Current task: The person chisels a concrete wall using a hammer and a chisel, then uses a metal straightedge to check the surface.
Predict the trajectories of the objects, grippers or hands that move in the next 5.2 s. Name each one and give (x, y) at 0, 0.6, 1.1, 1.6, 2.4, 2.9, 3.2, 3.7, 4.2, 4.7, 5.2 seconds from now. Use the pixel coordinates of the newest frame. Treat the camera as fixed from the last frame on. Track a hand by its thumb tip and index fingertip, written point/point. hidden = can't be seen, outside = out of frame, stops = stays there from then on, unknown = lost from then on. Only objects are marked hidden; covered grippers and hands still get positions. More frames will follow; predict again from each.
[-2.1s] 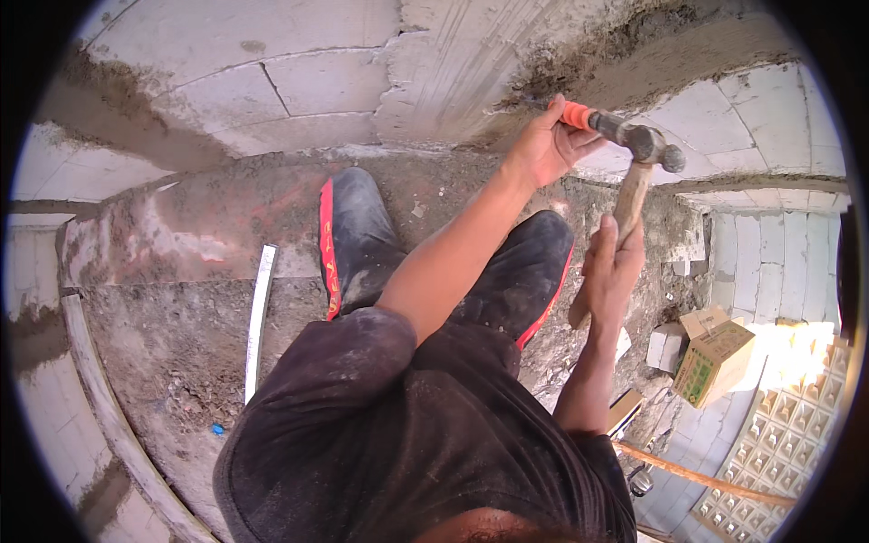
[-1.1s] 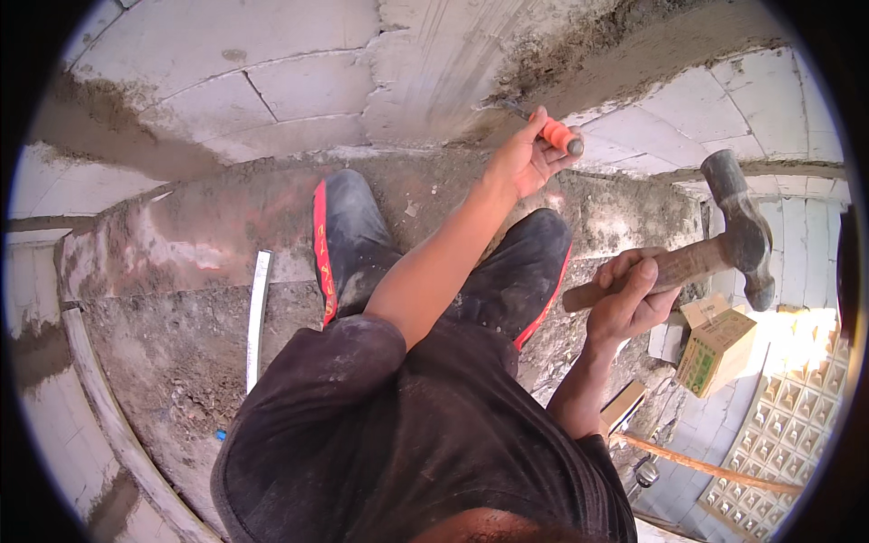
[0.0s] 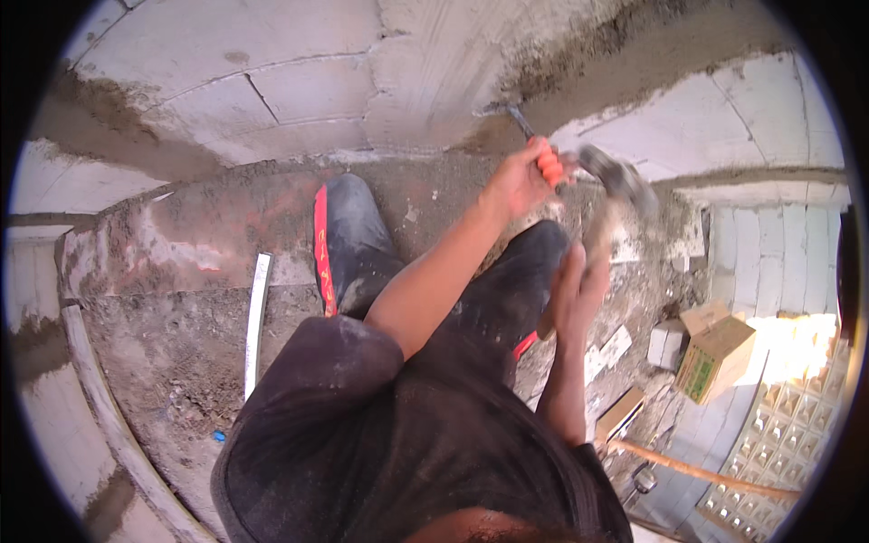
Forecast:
ball-peen hammer with wooden handle: (602, 228) (657, 280) (608, 206) (668, 234) (692, 247) (654, 219) (687, 246) (611, 188) (651, 226) (685, 258) (615, 214)
chisel with orange handle: (540, 151) (554, 128) (549, 130) (554, 126) (553, 123) (552, 116) (550, 120) (548, 120) (541, 130) (541, 129) (533, 126)
left hand: (535, 135)/(553, 149) (543, 109)/(570, 123) (543, 114)/(564, 127) (543, 108)/(571, 122) (544, 108)/(566, 119) (543, 101)/(575, 113) (541, 105)/(565, 116) (542, 109)/(565, 120) (534, 113)/(561, 126) (532, 113)/(557, 126) (521, 111)/(549, 121)
right hand: (578, 242)/(572, 246) (611, 259)/(603, 255) (589, 234)/(586, 239) (621, 235)/(609, 240) (660, 242)/(648, 244) (623, 216)/(617, 218) (653, 236)/(642, 237) (599, 211)/(593, 222) (606, 232)/(593, 232) (647, 249)/(634, 242) (587, 216)/(581, 217)

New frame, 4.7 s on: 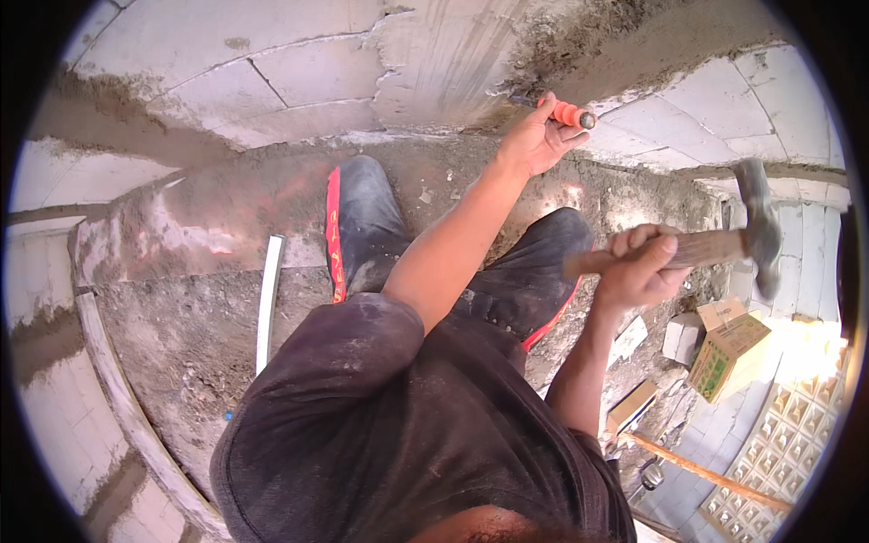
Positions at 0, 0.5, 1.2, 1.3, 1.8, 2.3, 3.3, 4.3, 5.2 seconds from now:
ball-peen hammer with wooden handle: (703, 248) (632, 199) (687, 255) (610, 191) (617, 189) (598, 220) (639, 278) (675, 224) (660, 208)
chisel with orange handle: (555, 110) (547, 107) (550, 114) (544, 111) (544, 119) (487, 153) (544, 121) (555, 106) (555, 104)
left hand: (545, 94)/(572, 107) (534, 91)/(564, 102) (540, 98)/(567, 109) (534, 96)/(560, 106) (536, 99)/(560, 109) (483, 137)/(498, 144) (538, 101)/(559, 121) (555, 91)/(571, 106) (559, 92)/(575, 105)
right hand: (664, 237)/(651, 229) (602, 200)/(596, 201) (654, 245)/(635, 234) (606, 202)/(601, 200) (590, 206)/(582, 216) (577, 234)/(572, 242) (612, 284)/(615, 265) (628, 225)/(616, 224) (623, 202)/(609, 210)

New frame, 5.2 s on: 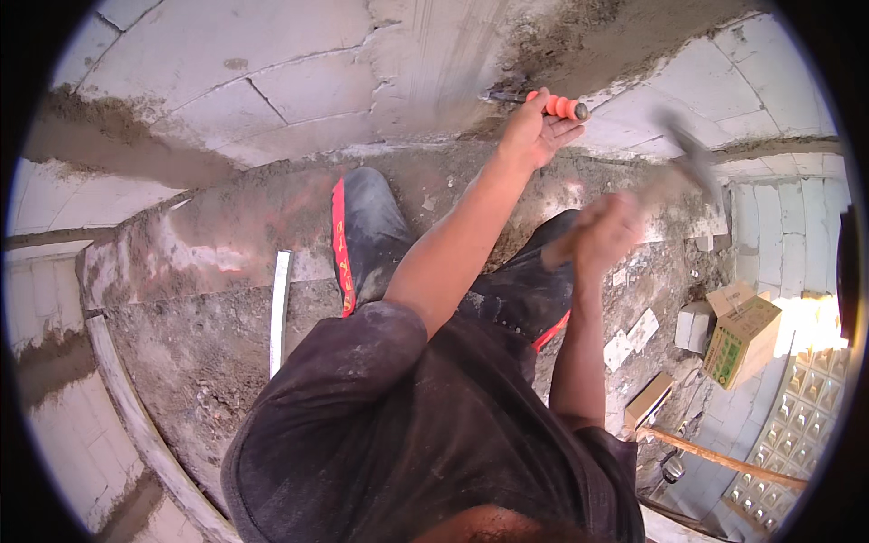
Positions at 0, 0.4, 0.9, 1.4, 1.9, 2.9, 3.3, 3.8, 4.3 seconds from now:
ball-peen hammer with wooden handle: (654, 191) (615, 182) (645, 191) (673, 197) (610, 175) (644, 302) (651, 252) (574, 183) (609, 213)
chisel with orange handle: (545, 102) (543, 108) (536, 105) (543, 99) (530, 109) (515, 123) (522, 114) (523, 110) (526, 123)
left hand: (547, 89)/(564, 101) (544, 94)/(559, 107) (533, 91)/(553, 102) (539, 87)/(562, 99) (532, 91)/(547, 105) (504, 114)/(527, 122) (513, 106)/(536, 112) (519, 104)/(539, 109) (522, 116)/(538, 123)
right hand: (618, 190)/(606, 199) (624, 202)/(616, 199) (623, 203)/(609, 217) (617, 187)/(607, 194) (590, 193)/(590, 204) (607, 280)/(602, 258) (591, 239)/(588, 238) (557, 205)/(566, 208) (586, 224)/(579, 233)

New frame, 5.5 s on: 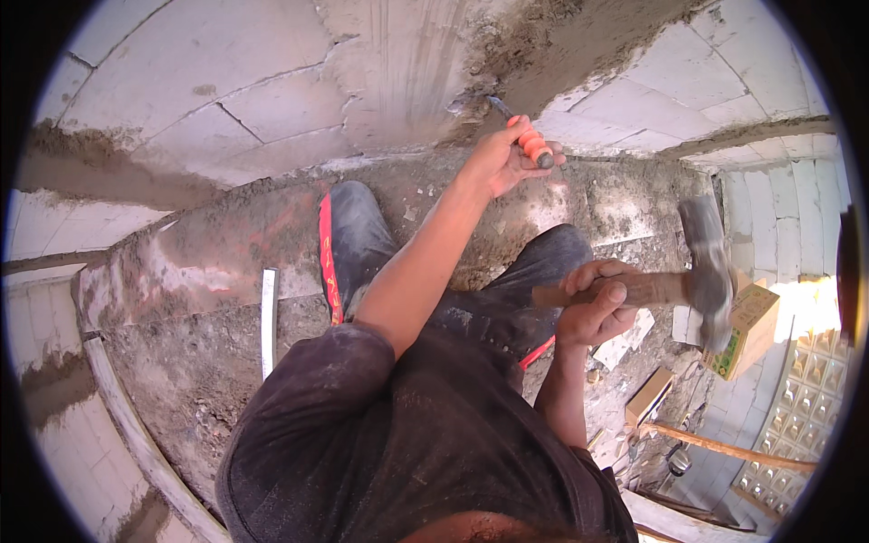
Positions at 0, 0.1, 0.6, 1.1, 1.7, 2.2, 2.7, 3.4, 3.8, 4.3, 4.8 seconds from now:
ball-peen hammer with wooden handle: (657, 288) (598, 238) (647, 258) (593, 171) (657, 214) (674, 194) (593, 159) (630, 205) (645, 198) (682, 187) (690, 186)
chisel with orange handle: (524, 133) (524, 130) (533, 116) (529, 108) (527, 122) (531, 103) (527, 102) (518, 145) (531, 131) (536, 113) (537, 114)
left hand: (525, 118)/(536, 133) (527, 117)/(534, 125) (529, 99)/(544, 111) (527, 92)/(546, 105) (523, 106)/(542, 119) (527, 85)/(545, 100) (523, 85)/(541, 95) (523, 136)/(528, 150) (536, 120)/(544, 134) (539, 106)/(545, 108) (542, 111)/(553, 114)
right hand: (611, 277)/(589, 271) (574, 241)/(565, 234) (594, 241)/(582, 240) (579, 197)/(573, 213) (627, 228)/(615, 251) (622, 199)/(604, 207) (586, 184)/(580, 199) (611, 220)/(598, 239) (627, 216)/(607, 229) (663, 198)/(642, 199) (656, 189)/(638, 195)

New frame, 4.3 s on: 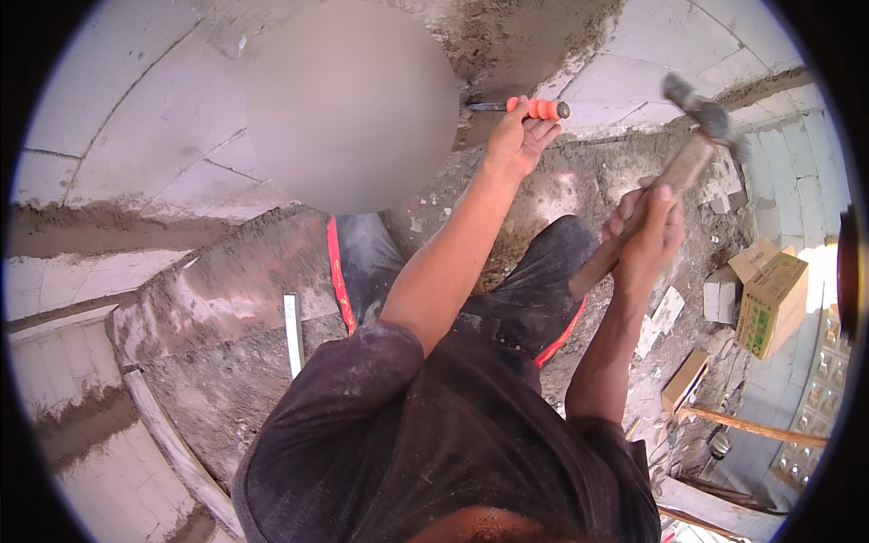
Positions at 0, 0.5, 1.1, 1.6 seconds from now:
ball-peen hammer with wooden handle: (682, 170) (691, 168) (599, 166) (657, 175)
right hand: (661, 185)/(640, 188) (653, 176)/(635, 184) (604, 187)/(593, 204) (621, 190)/(607, 198)

